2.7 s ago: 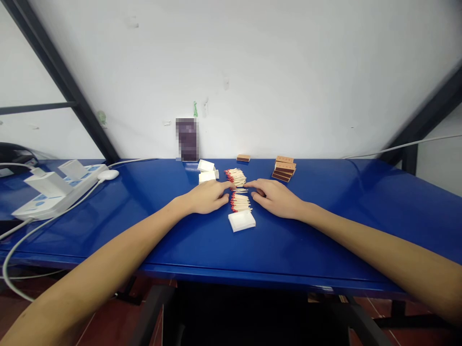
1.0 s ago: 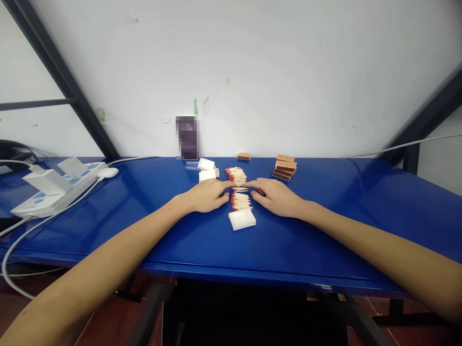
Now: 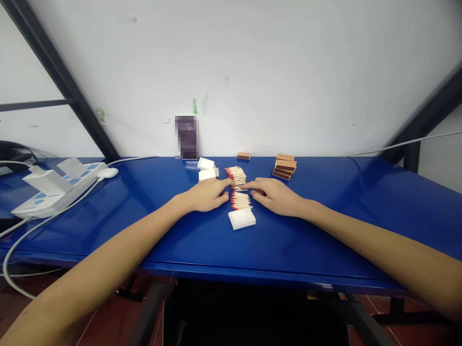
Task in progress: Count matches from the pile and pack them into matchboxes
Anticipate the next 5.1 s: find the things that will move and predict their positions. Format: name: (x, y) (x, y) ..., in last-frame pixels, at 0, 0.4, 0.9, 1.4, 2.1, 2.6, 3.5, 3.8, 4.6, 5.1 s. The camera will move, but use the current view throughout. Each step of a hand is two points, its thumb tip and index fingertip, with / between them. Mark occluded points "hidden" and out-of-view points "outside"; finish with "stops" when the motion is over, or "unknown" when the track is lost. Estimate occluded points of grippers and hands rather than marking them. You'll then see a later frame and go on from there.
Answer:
left hand: (227, 193)/(235, 187) (227, 194)/(237, 186) (227, 194)/(237, 187) (230, 194)/(237, 190) (243, 209)/(240, 179) (240, 199)/(239, 184) (240, 208)/(234, 197) (237, 203)/(233, 197) stops
right hand: (252, 191)/(240, 188) (253, 191)/(242, 189) (252, 192)/(242, 188) (252, 191)/(242, 190) (251, 191)/(241, 189) (246, 206)/(236, 191) (240, 206)/(235, 195) (240, 201)/(235, 196) (243, 200)/(233, 193) (242, 199)/(237, 198)

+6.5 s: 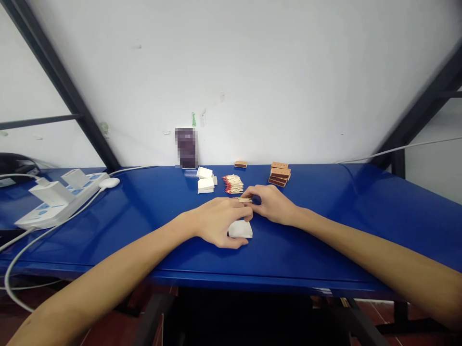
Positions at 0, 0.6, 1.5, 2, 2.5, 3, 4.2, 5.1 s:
white matchbox tray: (240, 229) (238, 212) stops
bunch of red-tipped matches: (244, 201) (245, 200) (242, 207) (240, 211) stops
left hand: (245, 243)/(245, 225) (243, 222)/(238, 209) (242, 227)/(238, 201) (243, 225)/(239, 205) (243, 225)/(242, 203) (240, 225)/(238, 211) (236, 224)/(239, 209) (239, 224)/(234, 214)
right hand: (244, 204)/(242, 203) (245, 203)/(241, 201) (242, 210)/(242, 210) (239, 215)/(239, 213) (242, 212)/(238, 214) (242, 211)/(242, 217) (248, 210)/(244, 211) (247, 207)/(245, 208)

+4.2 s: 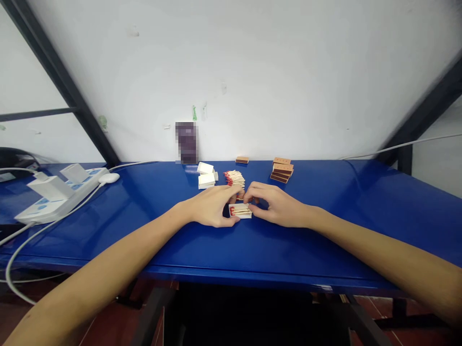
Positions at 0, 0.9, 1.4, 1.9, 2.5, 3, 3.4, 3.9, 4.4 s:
left hand: (237, 220)/(239, 205) (239, 220)/(235, 210) (240, 220)/(240, 211) (242, 220)/(239, 211) (237, 223)/(233, 209) stops
right hand: (249, 206)/(245, 207) (248, 203)/(246, 204) (249, 206)/(249, 209) (249, 207)/(254, 212) (246, 202)/(238, 197) (249, 199)/(242, 200) (251, 200)/(242, 203) (251, 200)/(245, 201) (252, 196)/(247, 196)

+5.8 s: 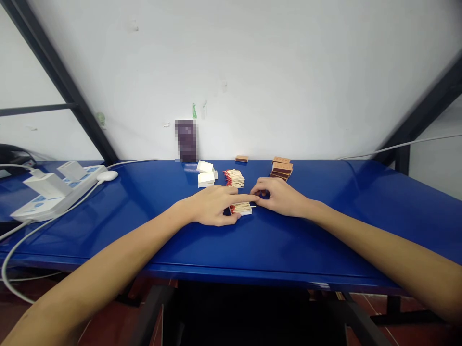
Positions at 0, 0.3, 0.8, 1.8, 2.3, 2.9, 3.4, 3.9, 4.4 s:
brown matchbox sleeve: (282, 167) (282, 167) (282, 167) (282, 167) (282, 167) (282, 167) (281, 168) (279, 168) (258, 193)
left hand: (238, 215)/(256, 201) (239, 216)/(254, 207) (239, 215)/(247, 203) (234, 186)/(223, 189) (234, 199)/(228, 198) (236, 212)/(235, 200) (238, 212)/(238, 199) stops
right hand: (252, 197)/(251, 199) (252, 196)/(253, 200) (253, 198)/(254, 201) (245, 202)/(240, 198) (246, 202)/(242, 205) (251, 196)/(243, 198) (265, 177)/(256, 177) (281, 173)/(279, 170) (265, 201)/(252, 187)

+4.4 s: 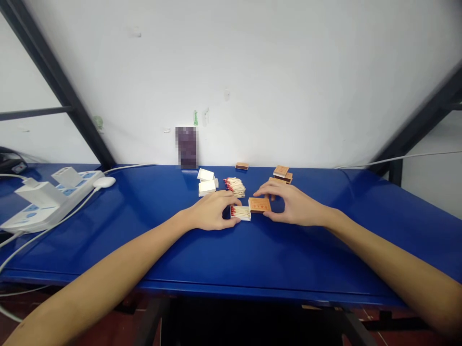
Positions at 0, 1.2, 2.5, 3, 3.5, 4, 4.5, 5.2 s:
brown matchbox sleeve: (260, 205) (256, 214) (242, 167) stops
white matchbox tray: (206, 175) hidden (205, 176) (208, 177) (231, 201) (240, 219) stops
left hand: (239, 220)/(242, 208) (243, 225)/(244, 210) (205, 177)/(209, 173) (209, 174)/(206, 175) (232, 200)/(226, 199) (222, 198)/(224, 188) (219, 194)/(218, 185) (225, 191)/(220, 199)
right hand: (266, 212)/(254, 198) (260, 223)/(248, 209) (242, 168)/(242, 168) (248, 194)/(245, 194) (248, 198)/(252, 202) (247, 199)/(242, 200) (246, 199)/(237, 192) (247, 199)/(236, 189)

